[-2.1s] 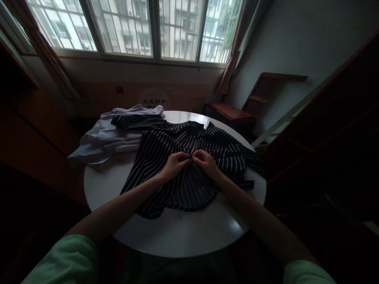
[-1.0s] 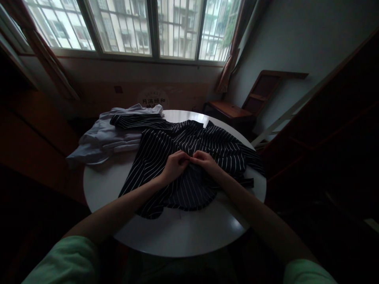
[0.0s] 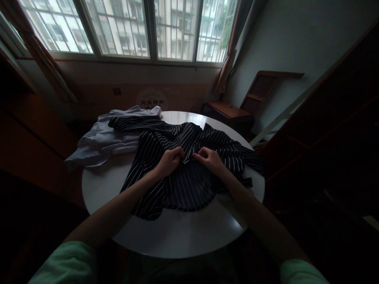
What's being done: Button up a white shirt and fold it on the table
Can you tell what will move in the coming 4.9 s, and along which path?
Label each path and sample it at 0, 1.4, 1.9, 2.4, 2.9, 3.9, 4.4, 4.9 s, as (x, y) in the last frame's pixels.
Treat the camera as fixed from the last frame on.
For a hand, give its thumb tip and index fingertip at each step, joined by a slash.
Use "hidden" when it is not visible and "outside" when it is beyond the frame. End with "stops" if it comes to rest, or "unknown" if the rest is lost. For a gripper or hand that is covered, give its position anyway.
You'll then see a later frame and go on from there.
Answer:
left hand: (177, 158)/(182, 159) (187, 163)/(188, 167) (191, 163)/(190, 163) (188, 163)/(187, 165) (187, 161)/(187, 161) (188, 161)/(190, 161) (176, 156)/(181, 159) (184, 166)/(184, 161)
right hand: (195, 154)/(200, 157) (190, 159)/(194, 156) (191, 159)/(192, 154) (188, 160)/(192, 160) (192, 161)/(190, 161) (192, 158)/(193, 158) (207, 155)/(205, 158) (190, 165)/(191, 166)

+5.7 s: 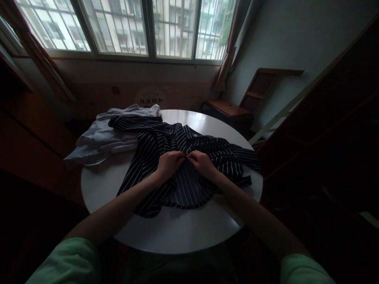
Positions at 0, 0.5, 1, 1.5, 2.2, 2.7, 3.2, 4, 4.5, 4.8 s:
left hand: (184, 159)/(184, 158) (185, 158)/(188, 158) (187, 160)/(188, 160) (187, 161)/(188, 160) (181, 149)/(179, 153) (184, 159)/(180, 159) (186, 160)/(186, 157) (185, 159)/(188, 155) (189, 160)/(188, 161) (189, 159)/(188, 159)
right hand: (189, 158)/(188, 160) (189, 157)/(189, 159) (188, 158)/(189, 160) (190, 159)/(192, 160) (205, 148)/(209, 149) (188, 160)/(190, 152) (195, 151)/(193, 152) (189, 156)/(190, 156) (189, 156)/(190, 155) (192, 156)/(195, 155)

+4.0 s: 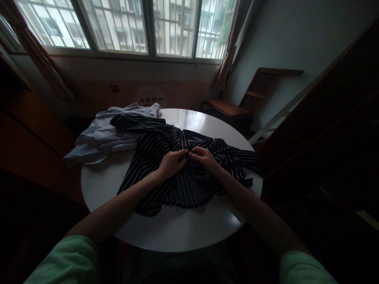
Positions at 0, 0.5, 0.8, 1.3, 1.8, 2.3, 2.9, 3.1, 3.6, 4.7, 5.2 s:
black striped shirt: (183, 162) (183, 162) (184, 162) (184, 162) (184, 163) (184, 163) (184, 163) (184, 163) (184, 164) (197, 151) (142, 118)
left hand: (186, 158)/(188, 154) (190, 159)/(188, 160) (190, 158)/(188, 158) (176, 156)/(181, 154) (189, 158)/(186, 155) (189, 157)/(186, 151) (178, 154)/(181, 153) (176, 150)/(178, 149) (178, 148)/(179, 146) (200, 168)/(200, 158) (97, 125)/(101, 118)
right hand: (189, 155)/(190, 155) (190, 155)/(191, 154) (192, 155)/(195, 154) (193, 156)/(196, 155) (194, 155)/(193, 154) (192, 154)/(193, 155) (195, 152)/(195, 153) (202, 146)/(202, 147) (203, 146)/(202, 145) unknown

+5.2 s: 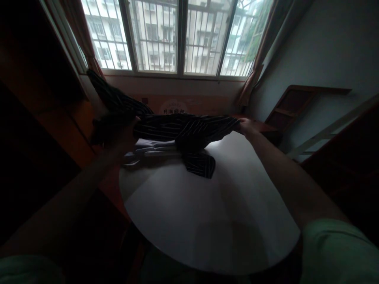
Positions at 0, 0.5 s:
black striped shirt: (175, 130) (162, 161)
white shirt: (151, 148) (148, 127)
left hand: (142, 133)/(145, 128) (176, 190)/(181, 184)
right hand: (236, 123)/(233, 122) (172, 133)/(175, 128)

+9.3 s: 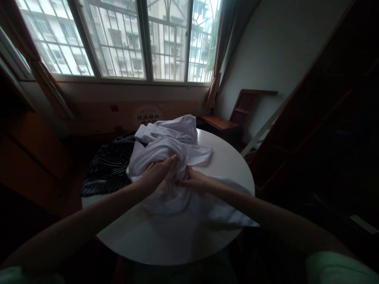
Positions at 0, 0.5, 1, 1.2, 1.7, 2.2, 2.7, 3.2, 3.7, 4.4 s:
white shirt: (173, 162) (180, 165) (187, 169) (181, 163) (185, 164) (182, 159) (180, 164) (179, 161) stops

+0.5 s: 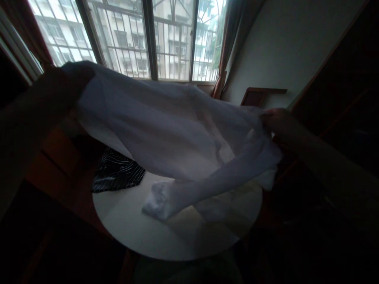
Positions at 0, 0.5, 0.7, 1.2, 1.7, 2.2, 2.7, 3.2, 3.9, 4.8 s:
white shirt: (185, 166) (193, 170) (187, 164) (190, 165) (187, 160) (185, 164) stops

